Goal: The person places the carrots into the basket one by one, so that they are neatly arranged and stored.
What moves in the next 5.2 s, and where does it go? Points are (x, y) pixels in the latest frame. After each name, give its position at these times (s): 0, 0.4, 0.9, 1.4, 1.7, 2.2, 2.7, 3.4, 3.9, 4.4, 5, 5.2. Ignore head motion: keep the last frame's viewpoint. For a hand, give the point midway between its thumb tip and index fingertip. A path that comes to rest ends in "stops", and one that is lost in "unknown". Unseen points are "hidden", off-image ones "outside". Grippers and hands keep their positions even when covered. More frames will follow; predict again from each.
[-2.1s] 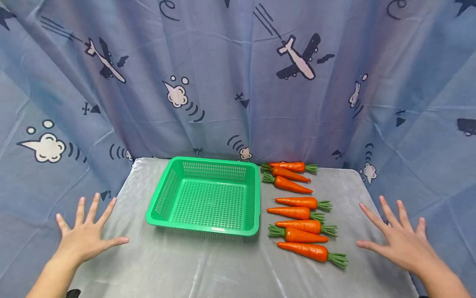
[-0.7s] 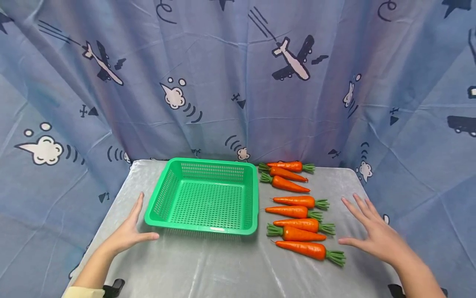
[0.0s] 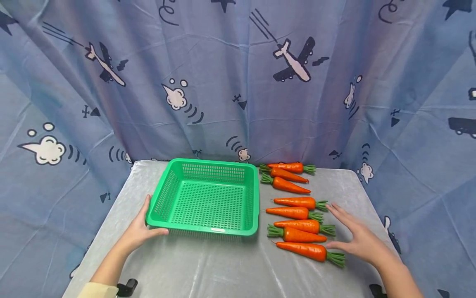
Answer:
orange carrot with green top: (307, 251) (307, 251) (307, 251) (307, 249) (308, 247) (311, 228) (310, 216) (299, 203) (286, 195) (270, 189) (251, 180) (245, 177)
right hand: (333, 224) (327, 236) (322, 250) (320, 253) (321, 250) (326, 231) (325, 219) (315, 207) (302, 198) (287, 191) (266, 182) (261, 179)

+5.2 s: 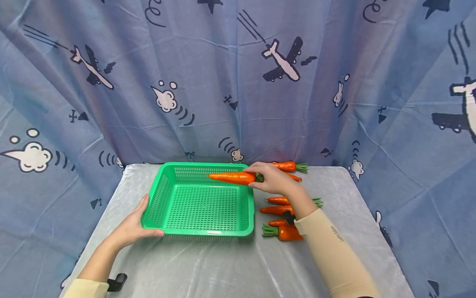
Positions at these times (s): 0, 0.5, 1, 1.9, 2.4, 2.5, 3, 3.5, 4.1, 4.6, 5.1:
orange carrot with green top: (237, 177) (221, 171) (202, 172) (199, 188) (199, 191) stops
right hand: (254, 179) (236, 172) (218, 173) (215, 187) (215, 183) (214, 181) (215, 169) (222, 163) (246, 166) (269, 179) (289, 198)

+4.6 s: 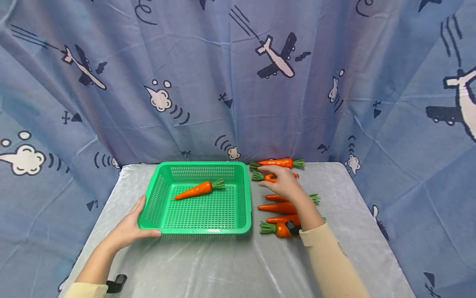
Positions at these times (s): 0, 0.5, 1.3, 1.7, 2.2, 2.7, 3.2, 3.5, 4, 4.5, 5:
orange carrot with green top: (285, 230) (285, 230) (285, 230) (291, 230) (292, 227) (290, 208) (282, 190) (270, 182) (246, 176) (215, 178) (195, 181)
right hand: (266, 177) (286, 195) (299, 227) (300, 232) (301, 225) (301, 208) (293, 190) (280, 183) (255, 176) (225, 179) (206, 182)

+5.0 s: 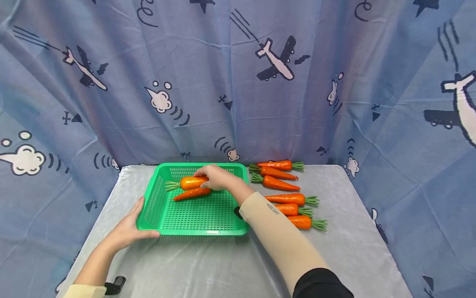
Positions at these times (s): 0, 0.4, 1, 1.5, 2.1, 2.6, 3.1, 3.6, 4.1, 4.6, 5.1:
orange carrot with green top: (195, 182) (191, 194) (192, 194) (194, 196) stops
right hand: (206, 183) (201, 195) (202, 193) (202, 193) (193, 177) (207, 167) (238, 166) (266, 183) (293, 204) (302, 219) (301, 217)

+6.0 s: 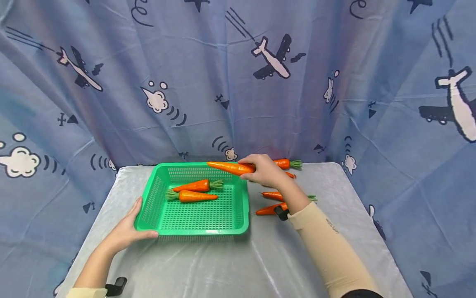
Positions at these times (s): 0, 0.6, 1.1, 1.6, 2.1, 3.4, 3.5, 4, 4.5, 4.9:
orange carrot with green top: (237, 169) (198, 172) (185, 195) (191, 208) (191, 224) stops
orange carrot with green top: (271, 210) (271, 210) (271, 210) (271, 210) (271, 210) (271, 210) (271, 210) (284, 210) (280, 207) (273, 186)
right hand: (247, 171) (210, 174) (198, 195) (202, 201) (199, 189) (263, 179) (272, 183) (292, 201) (289, 206) (282, 186)

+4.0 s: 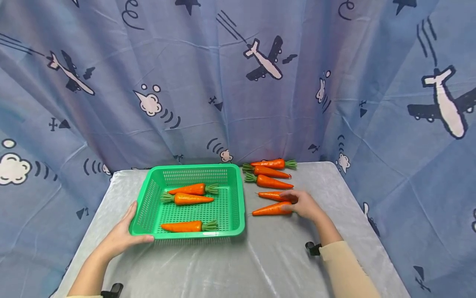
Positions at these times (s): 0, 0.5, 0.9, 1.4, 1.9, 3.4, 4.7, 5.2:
orange carrot with green top: (277, 209) (274, 207) (266, 186) (226, 171) (192, 184) (188, 208) stops
right hand: (288, 201) (285, 206) (277, 186) (237, 173) (206, 184) (208, 180) (261, 174) (279, 182)

